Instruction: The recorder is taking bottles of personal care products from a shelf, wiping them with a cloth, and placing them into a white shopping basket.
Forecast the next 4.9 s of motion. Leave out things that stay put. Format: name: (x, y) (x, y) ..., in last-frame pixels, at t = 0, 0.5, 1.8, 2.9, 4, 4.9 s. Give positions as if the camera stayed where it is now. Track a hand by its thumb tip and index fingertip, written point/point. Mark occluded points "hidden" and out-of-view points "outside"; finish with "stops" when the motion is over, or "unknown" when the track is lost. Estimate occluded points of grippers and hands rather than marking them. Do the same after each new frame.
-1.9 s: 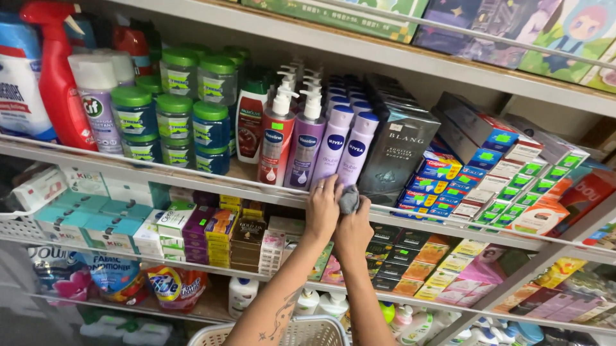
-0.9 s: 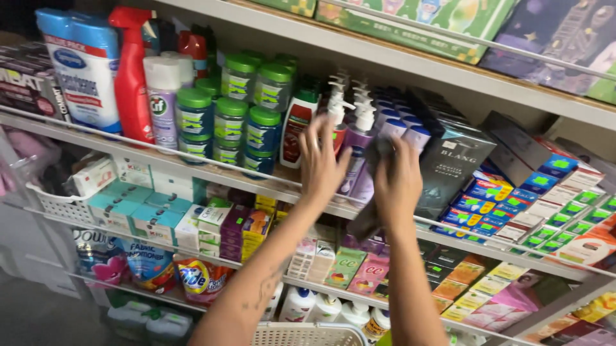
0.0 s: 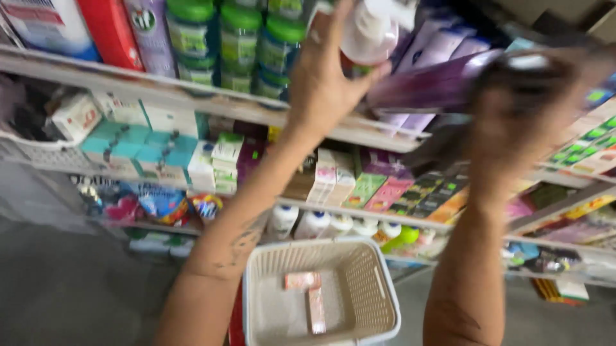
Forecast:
gray cloth: (448, 146) (345, 283) (311, 315) (384, 96) hidden (298, 301)
red pump bottle: (368, 40) (294, 228) (279, 308) hidden (284, 268) (284, 268)
purple pump bottle: (438, 85) (323, 262) (297, 304) hidden (298, 264) (298, 264)
red pump bottle: hidden hidden hidden (339, 60) (306, 150) (283, 292)
purple pump bottle: hidden hidden hidden (368, 53) hidden (295, 285)
left hand: (384, 73)/(351, 4) (305, 240)/(291, 216) (281, 306)/(280, 291) outside (321, 183)/(306, 153) (286, 297)/(280, 281)
right hand: (507, 100)/(533, 69) (348, 263)/(349, 245) (294, 300)/(298, 298) (387, 7)/outside unknown

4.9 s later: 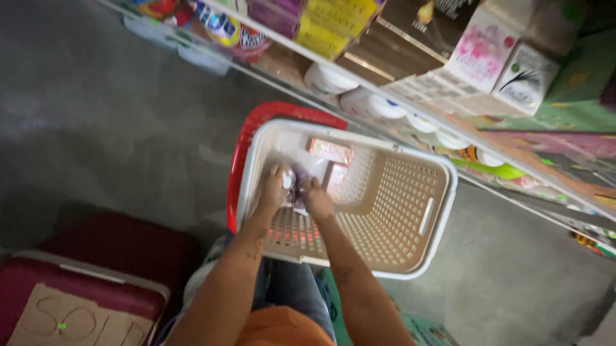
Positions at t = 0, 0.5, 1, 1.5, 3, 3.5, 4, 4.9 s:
gray cloth: (300, 197) (361, 177) hidden hidden outside (333, 234) (312, 215) (295, 205)
red pump bottle: (287, 180) hidden hidden hidden hidden hidden (271, 174) (271, 174)
purple pump bottle: (302, 183) hidden hidden hidden hidden (288, 182) stops
red pump bottle: hidden hidden hidden hidden hidden (313, 199) (287, 161) (288, 160)
purple pump bottle: hidden hidden hidden hidden outside (340, 206) (312, 181) hidden
left hand: (289, 186)/(287, 168) (285, 199)/(287, 184) unknown

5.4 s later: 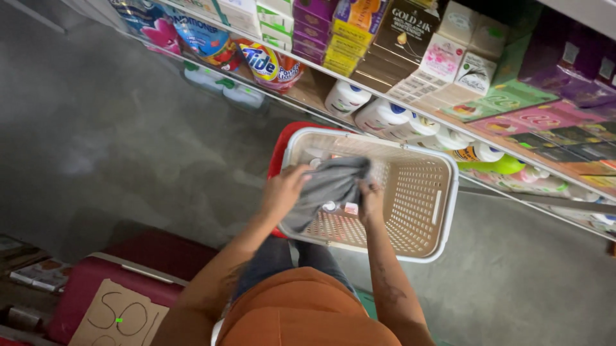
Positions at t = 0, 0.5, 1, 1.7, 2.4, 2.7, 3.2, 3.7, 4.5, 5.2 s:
gray cloth: (322, 187) (277, 218) hidden hidden hidden hidden hidden (294, 188) stops
red pump bottle: hidden hidden outside outside outside outside hidden (355, 179) (344, 225) hidden
purple pump bottle: hidden hidden hidden hidden outside hidden hidden (442, 223) (364, 217) hidden
left hand: (309, 179)/(308, 169) (297, 196)/(293, 171) outside outside outside outside unknown
right hand: (361, 177)/(359, 174) (321, 180)/(318, 168) unknown

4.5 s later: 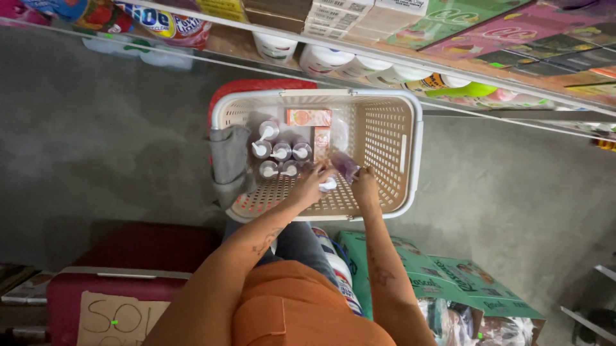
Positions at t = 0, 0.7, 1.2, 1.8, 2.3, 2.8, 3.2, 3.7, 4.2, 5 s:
left hand: (328, 193)/(334, 171) (326, 175)/(330, 168) unknown

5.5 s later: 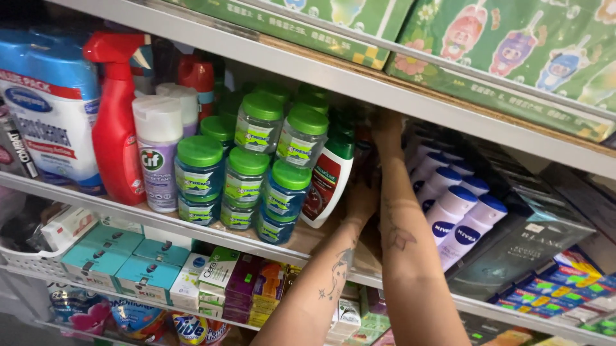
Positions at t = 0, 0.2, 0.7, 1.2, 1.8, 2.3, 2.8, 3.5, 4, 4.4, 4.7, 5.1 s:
red pump bottle: (364, 154) (366, 150) (357, 148) (356, 143) (363, 144) (363, 144) hidden hidden hidden hidden hidden hidden
purple pump bottle: hidden (394, 139) (380, 154) (379, 150) (386, 154) (386, 154) hidden hidden hidden hidden hidden hidden
left hand: (376, 174)/(361, 167) (367, 175)/(354, 163) (352, 189)/(340, 172) (352, 183)/(341, 166) (359, 178)/(348, 164) (365, 182)/(352, 168) outside/(335, 342) outside outside outside outside outside
right hand: (374, 117)/(376, 107) (384, 146)/(384, 138) (364, 186)/(364, 179) (360, 178)/(363, 172) (362, 176)/(371, 169) (365, 177)/(368, 177) outside outside outside outside outside outside

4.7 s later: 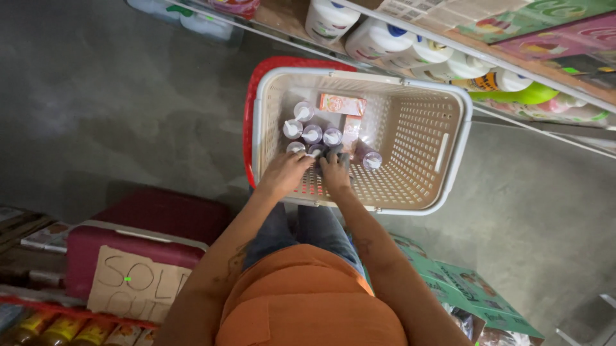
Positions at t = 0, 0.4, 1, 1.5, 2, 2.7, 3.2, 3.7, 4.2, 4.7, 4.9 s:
gray cloth: (334, 157) (350, 165) (452, 82) (397, 143) (428, 103) (317, 209) (318, 164) (366, 92) (336, 153) (388, 67) (431, 52)
red pump bottle: (331, 178) (333, 172) (360, 161) (343, 161) (375, 128) (382, 44) (354, 61) (348, 116) (365, 62) (334, 151) (355, 129)
left hand: (302, 167)/(312, 158) (332, 182)/(339, 140) (363, 122)/(379, 89) (373, 128)/(365, 82) (387, 135)/(378, 74) (360, 53)/(369, 28) (336, 52)/outside (354, 90)/(360, 58) (334, 22)/outside (359, 78)/(376, 102) (382, 90)/(374, 68)
right hand: (328, 172)/(326, 158) (355, 176)/(361, 159) (423, 81)/(440, 50) (392, 94)/(401, 73) (445, 66)/(460, 33) (323, 131)/(359, 106) (392, 99)/(370, 79) (355, 84)/(392, 64) (357, 112)/(372, 86) (429, 44)/(430, 14) (430, 38)/(446, 11)

